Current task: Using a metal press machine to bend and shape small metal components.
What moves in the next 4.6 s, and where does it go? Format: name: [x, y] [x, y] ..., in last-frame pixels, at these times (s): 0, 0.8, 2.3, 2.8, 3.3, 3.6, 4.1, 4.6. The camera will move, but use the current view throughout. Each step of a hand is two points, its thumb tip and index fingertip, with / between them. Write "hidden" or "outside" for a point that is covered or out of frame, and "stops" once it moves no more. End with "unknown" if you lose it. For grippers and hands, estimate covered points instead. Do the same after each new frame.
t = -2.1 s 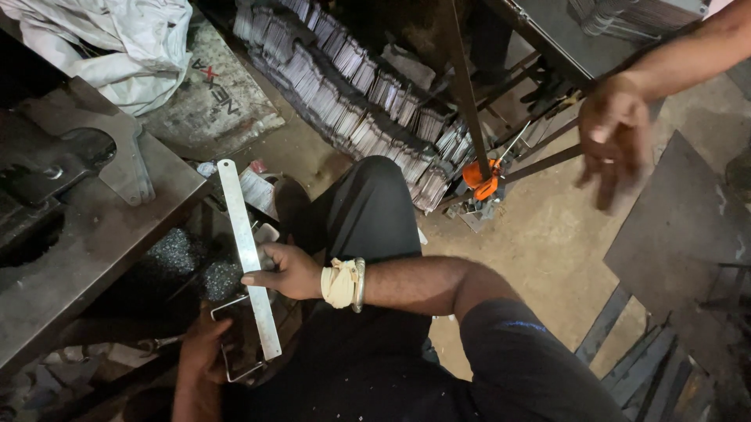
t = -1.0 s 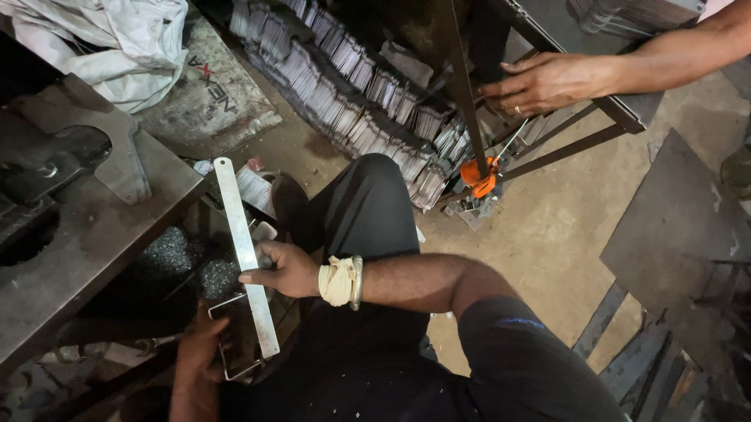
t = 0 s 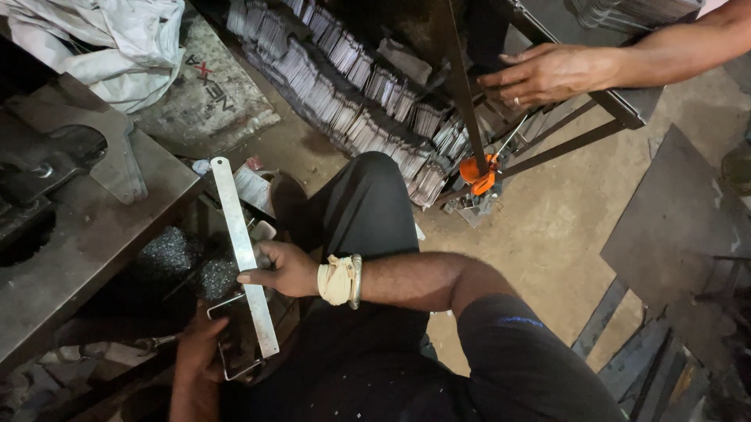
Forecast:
steel ruler: [244, 257] [252, 254] [247, 232] [247, 235] [252, 232] [313, 214] [662, 4] outside
U-shaped metal bracket: [219, 341] [228, 337] [240, 316] [240, 313] [241, 318] [261, 269] [535, 5] hidden
left hand: [226, 318]/[220, 292] [233, 314]/[230, 289] [227, 283]/[218, 273] [229, 283]/[225, 274] [249, 291]/[226, 267] [225, 308]/[225, 264] [198, 294]/[215, 278] [190, 300]/[208, 287]
right hand: [243, 280]/[244, 270] [251, 276]/[251, 266] [245, 258]/[250, 253] [243, 261]/[245, 251] [252, 268]/[250, 256] [306, 239]/[305, 222] outside outside

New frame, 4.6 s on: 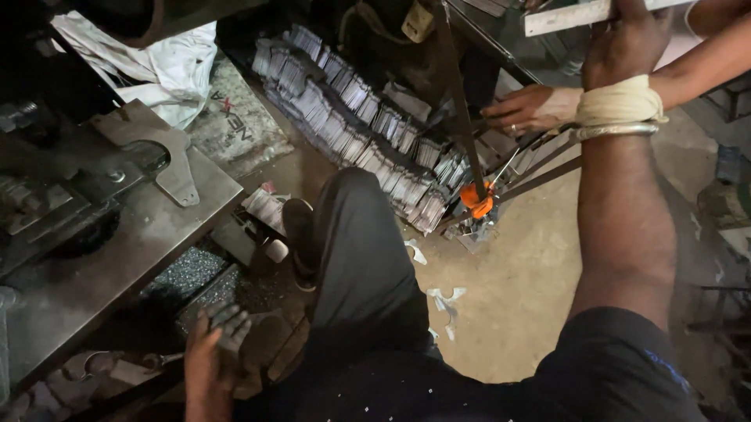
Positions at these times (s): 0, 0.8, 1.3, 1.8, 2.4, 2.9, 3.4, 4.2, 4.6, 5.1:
steel ruler: [610, 11] [544, 25] [534, 47] [568, 108] [644, 106] hidden hidden [661, 107] stops
left hand: [207, 314]/[223, 302] [213, 317]/[219, 301] [206, 317]/[218, 305] [208, 323]/[212, 304] [212, 329]/[213, 307] [210, 333]/[209, 319] [323, 333]/[327, 315] [739, 377]/[722, 262] [284, 332]/[285, 306] [212, 323]/[203, 307]
right hand: outside [521, 10]/[520, 9] [538, 44]/[525, 36] [572, 102]/[562, 104] [653, 110]/[657, 110] [639, 122]/[649, 114] [665, 86]/[660, 84] [223, 354]/[214, 338] [226, 361]/[226, 357] [239, 340]/[239, 335]

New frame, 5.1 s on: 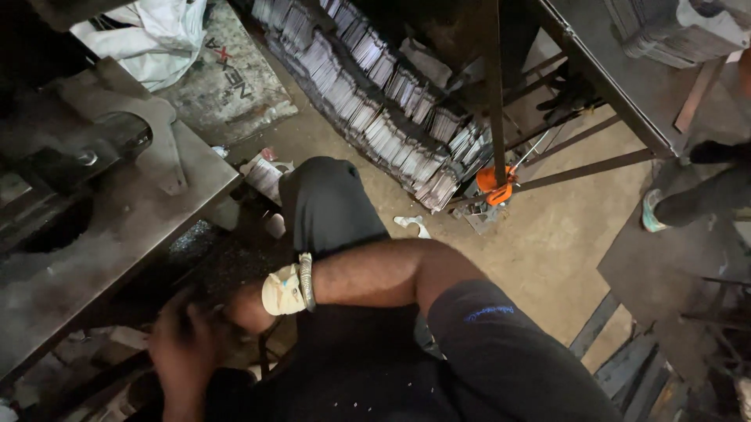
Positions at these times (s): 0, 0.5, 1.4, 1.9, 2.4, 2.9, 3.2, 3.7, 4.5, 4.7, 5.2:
flat notched metal plate: hidden hidden [241, 328] [245, 326] [246, 326] [247, 322] [244, 322] [243, 321] [245, 315] stops
left hand: [189, 306]/[180, 288] [210, 302]/[203, 295] [247, 337]/[225, 305] [249, 321]/[231, 307] [253, 316]/[236, 307] [256, 336]/[231, 304] [253, 342]/[233, 308] [251, 327]/[233, 308] [246, 314]/[234, 302] [244, 317]/[235, 312] [243, 316]/[230, 305]
right hand: [229, 312]/[229, 307] [231, 316]/[229, 306] [256, 332]/[238, 315] [260, 329]/[241, 312] [260, 329]/[241, 316] [264, 324]/[249, 308] [261, 325]/[247, 307] [262, 322]/[244, 301] [262, 318]/[247, 298] stops

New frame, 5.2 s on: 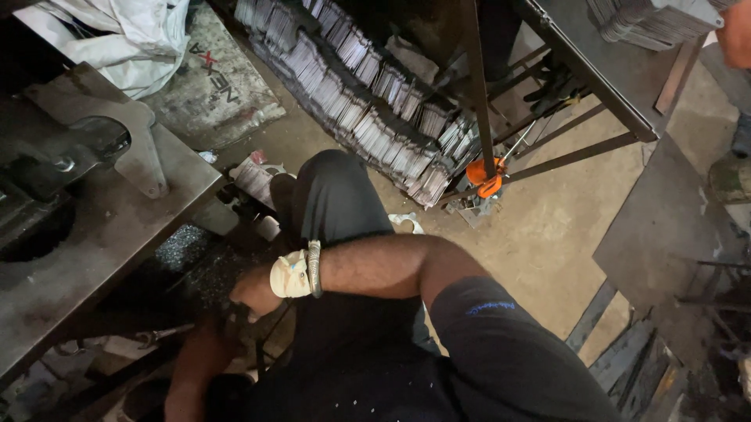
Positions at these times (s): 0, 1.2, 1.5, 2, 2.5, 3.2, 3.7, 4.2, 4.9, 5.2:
flat notched metal plate: [236, 319] [241, 301] [242, 301] [241, 300] [243, 299] stops
left hand: [236, 322]/[222, 312] [233, 320]/[221, 308] [234, 319]/[221, 308] [234, 317]/[226, 306] [243, 337]/[228, 303] [236, 313]/[227, 304] [239, 319]/[226, 304] [236, 313]/[228, 302] [235, 313]/[226, 304] [239, 321]/[230, 305]
right hand: [254, 321]/[239, 302] [263, 302]/[250, 277] [263, 301]/[252, 277] [263, 300]/[254, 279] [263, 298]/[255, 275] [266, 297]/[258, 275] [266, 295]/[258, 273] stops

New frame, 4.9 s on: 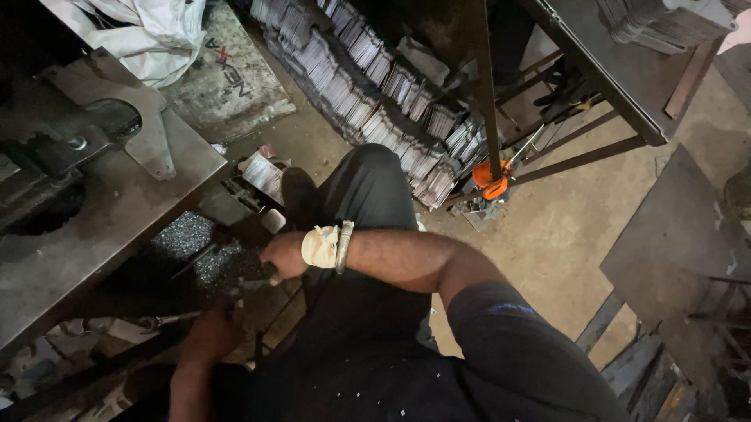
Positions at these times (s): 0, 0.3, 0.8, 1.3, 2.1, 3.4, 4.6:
flat notched metal plate: [250, 288] [251, 288] [251, 294] [262, 291] [261, 262] [101, 233] [77, 254]
left hand: [241, 305]/[231, 297] [244, 314]/[235, 297] [242, 311]/[232, 300] [256, 299]/[256, 288] [17, 296]/[6, 290] [135, 279]/[123, 252] [165, 290]/[124, 259]
right hand: [273, 286]/[266, 262] [276, 285]/[266, 264] [274, 288]/[266, 264] [271, 288]/[264, 268] [268, 285]/[266, 279] [176, 245]/[133, 207] [124, 251]/[93, 259]

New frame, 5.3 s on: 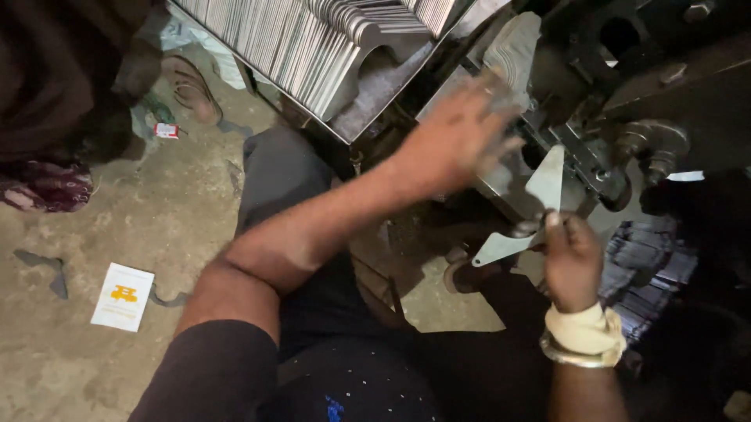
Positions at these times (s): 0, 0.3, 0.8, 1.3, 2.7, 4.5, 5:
flat notched metal plate: [535, 219] [544, 216] [537, 203] [542, 210] [642, 198] hidden hidden
flat notched metal plate: [516, 56] [520, 67] [508, 67] [518, 76] [533, 186] hidden hidden
left hand: [516, 146]/[519, 102] [487, 128]/[504, 94] [481, 128]/[492, 109] [487, 130]/[505, 107] [515, 229]/[536, 218] unknown
right hand: [550, 216]/[537, 219] [565, 207]/[551, 208] [559, 195]/[551, 195] [558, 203]/[549, 192] [636, 199]/[651, 195] unknown

